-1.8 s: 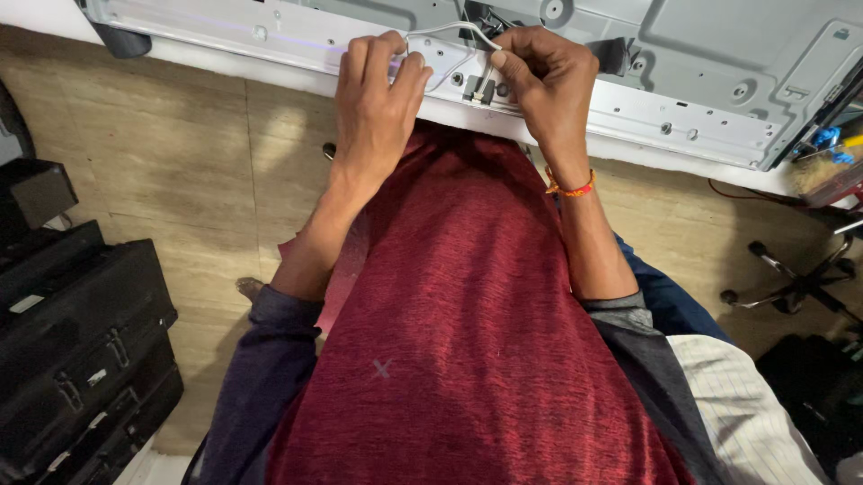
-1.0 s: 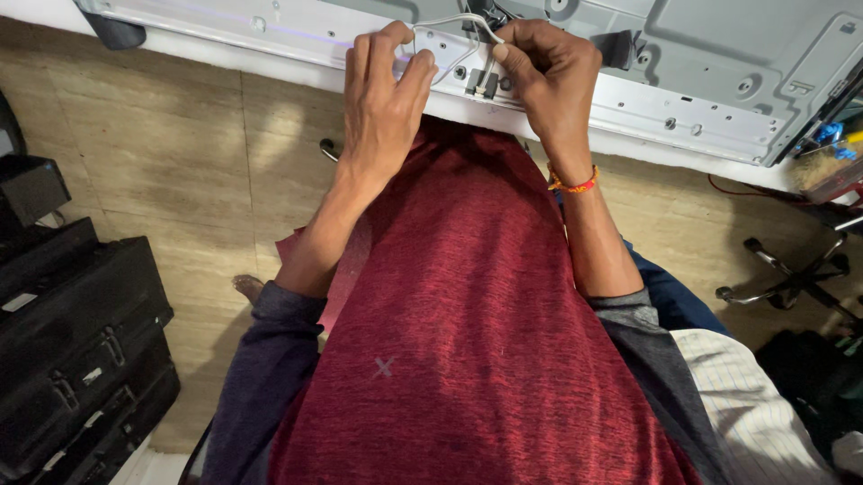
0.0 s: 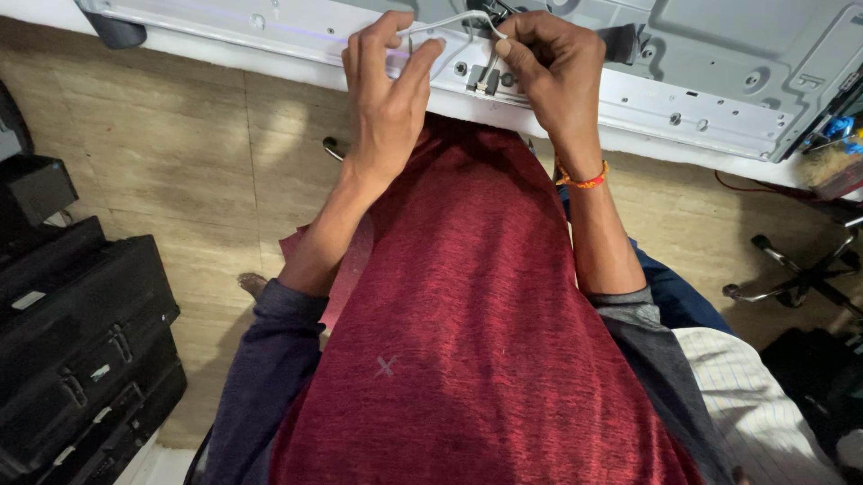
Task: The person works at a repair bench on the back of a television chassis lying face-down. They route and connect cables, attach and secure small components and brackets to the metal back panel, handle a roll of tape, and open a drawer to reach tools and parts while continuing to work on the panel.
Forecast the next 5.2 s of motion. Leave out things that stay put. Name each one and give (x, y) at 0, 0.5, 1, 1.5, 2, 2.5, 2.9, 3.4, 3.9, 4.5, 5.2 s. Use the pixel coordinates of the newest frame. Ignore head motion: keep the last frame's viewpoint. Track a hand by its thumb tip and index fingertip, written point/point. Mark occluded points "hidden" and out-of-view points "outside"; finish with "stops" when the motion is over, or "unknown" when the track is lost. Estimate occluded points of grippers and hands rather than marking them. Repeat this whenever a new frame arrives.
white cable: (472, 15) (523, 34) outside outside outside (500, 9) (499, 16) (501, 19) (502, 30) (497, 37) (537, 27)
left hand: (427, 68)/(439, 43) outside (515, 33)/(514, 9) (483, 9)/(482, 4) (485, 19)/(481, 16) (436, 45)/(432, 31) (446, 76)/(449, 56) (449, 79)/(456, 62) (460, 108)/(459, 78) (470, 101)/(466, 78) (507, 26)/(496, 3)
right hand: (499, 38)/(501, 38) (508, 70)/(513, 61) (537, 3)/(540, 6) outside (497, 6)/outside (493, 21)/(489, 17) (484, 33)/(481, 27) (487, 41)/(481, 34) (486, 50)/(477, 43) (485, 51)/(477, 41) (618, 7)/outside

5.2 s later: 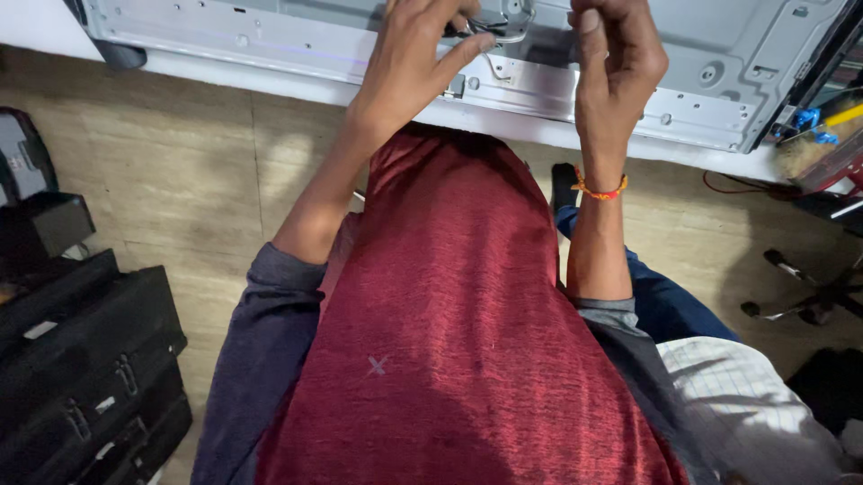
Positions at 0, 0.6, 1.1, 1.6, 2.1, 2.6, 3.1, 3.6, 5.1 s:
white cable: (507, 38) (505, 108) (497, 54) (486, 62) (489, 42) (495, 50) (493, 59) (494, 51) (506, 62)
left hand: (480, 39)/(468, 18) (441, 40)/(445, 10) (470, 41)/(460, 31) (471, 30)/(467, 24) (454, 65)/(457, 48) (431, 88)/(457, 60) (436, 89)/(460, 64) (461, 82)/(454, 67) (448, 88)/(455, 71)
right hand: (578, 13)/(580, 5) (492, 102)/(496, 77) (503, 62)/(509, 48) (500, 64)/(510, 60) (496, 47)/(507, 47) (496, 48)/(507, 49) (497, 69)/(503, 58) stops

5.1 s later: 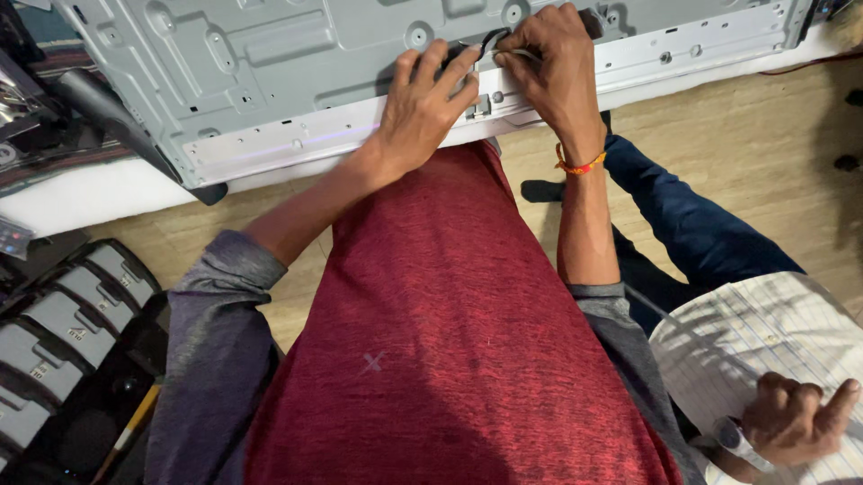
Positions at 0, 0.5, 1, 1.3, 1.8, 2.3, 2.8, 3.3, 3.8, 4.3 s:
white cable: (515, 51) (520, 47) (552, 48) (550, 44) (549, 47) (551, 45) (554, 43) (550, 40) (552, 36) (611, 72)
left hand: (467, 97)/(469, 79) (459, 94)/(467, 84) (460, 93)/(465, 87) (457, 97)/(468, 86) (476, 105)/(494, 53) (492, 113)/(508, 50) (452, 119)/(475, 52) (466, 101)/(483, 53) (477, 91)/(495, 48) (493, 84)/(515, 30)
right hand: (505, 60)/(511, 48) (514, 57)/(530, 36) (528, 45)/(537, 44) (527, 41)/(538, 37) (524, 41)/(538, 39) (531, 41)/(545, 38) (532, 40)/(545, 37) (523, 35)/(539, 35) (527, 27)/(544, 25) (631, 57)/(640, 44)

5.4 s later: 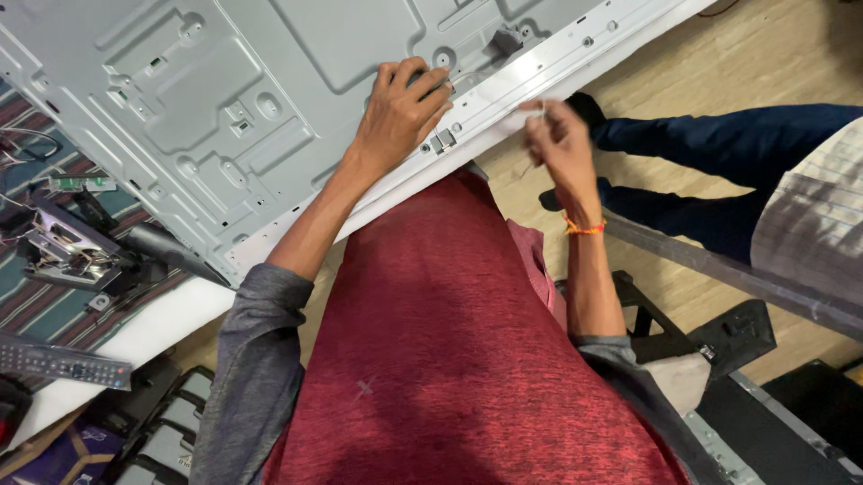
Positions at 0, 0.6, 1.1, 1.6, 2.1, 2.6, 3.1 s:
white cable: (529, 110) (534, 52) (517, 45) (513, 49) (509, 52) (513, 64) (507, 48)
left hand: (446, 107)/(446, 89) (465, 100)/(473, 65) (463, 94)/(472, 64) (451, 81)/(462, 55) (477, 58)/(477, 46) (494, 71)/(489, 64) (487, 67)/(488, 58)
right hand: (528, 113)/(522, 105) (537, 72)/(543, 53) (524, 37)/(529, 32) unknown

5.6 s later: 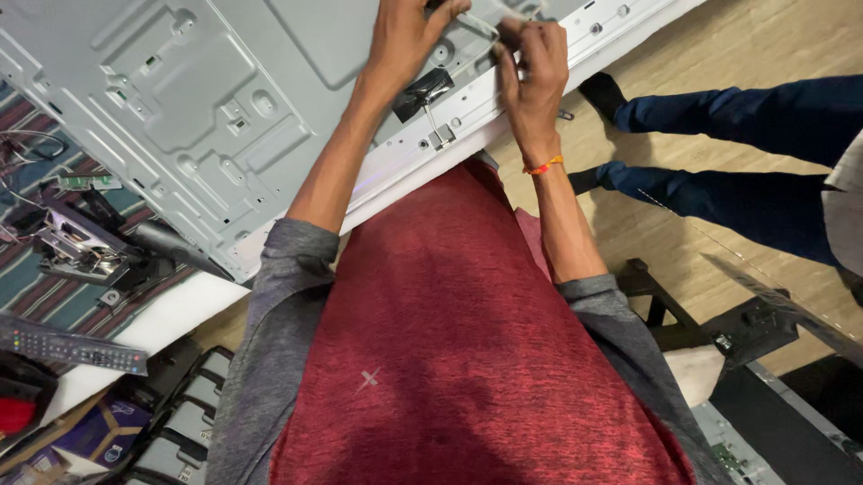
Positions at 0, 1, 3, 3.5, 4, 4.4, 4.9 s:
white cable: (480, 26) (510, 24) (501, 43) (490, 48) (489, 42) (489, 37) (485, 9)
right hand: (502, 45)/(507, 27) (519, 30)/(535, 23) (511, 41)/outside (500, 56)/(500, 45) (485, 71)/(489, 45) (479, 93)/(487, 49) (455, 107)/(474, 39)

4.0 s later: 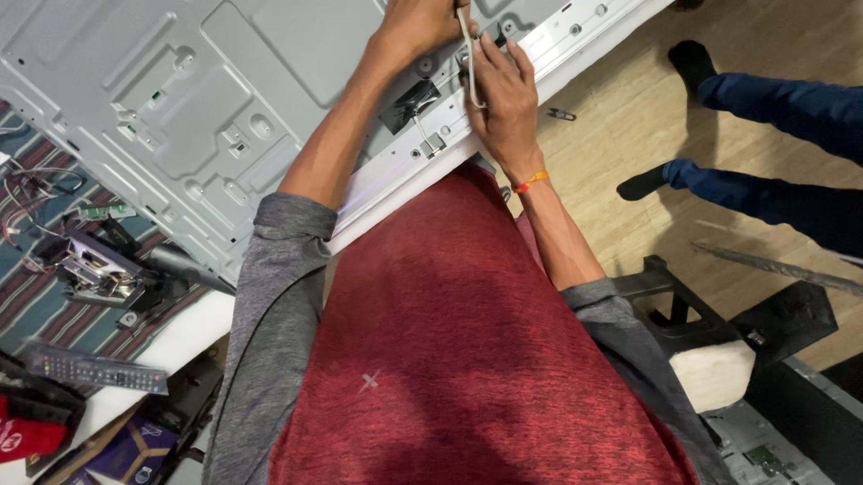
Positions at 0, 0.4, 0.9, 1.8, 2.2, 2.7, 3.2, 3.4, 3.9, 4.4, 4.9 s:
white cable: (470, 51) (470, 47) (463, 21) (468, 32) (472, 23) (468, 28) (470, 30) (474, 31) (508, 16) (510, 1) (495, 1)
right hand: (468, 79)/(470, 54) (464, 100)/(468, 58) (442, 116)/(454, 50) (502, 77)/(493, 34) (499, 28)/(501, 23) (489, 30)/(492, 20) (468, 67)/(486, 12) outside (504, 31)/outside (499, 14)/outside (474, 10)/outside

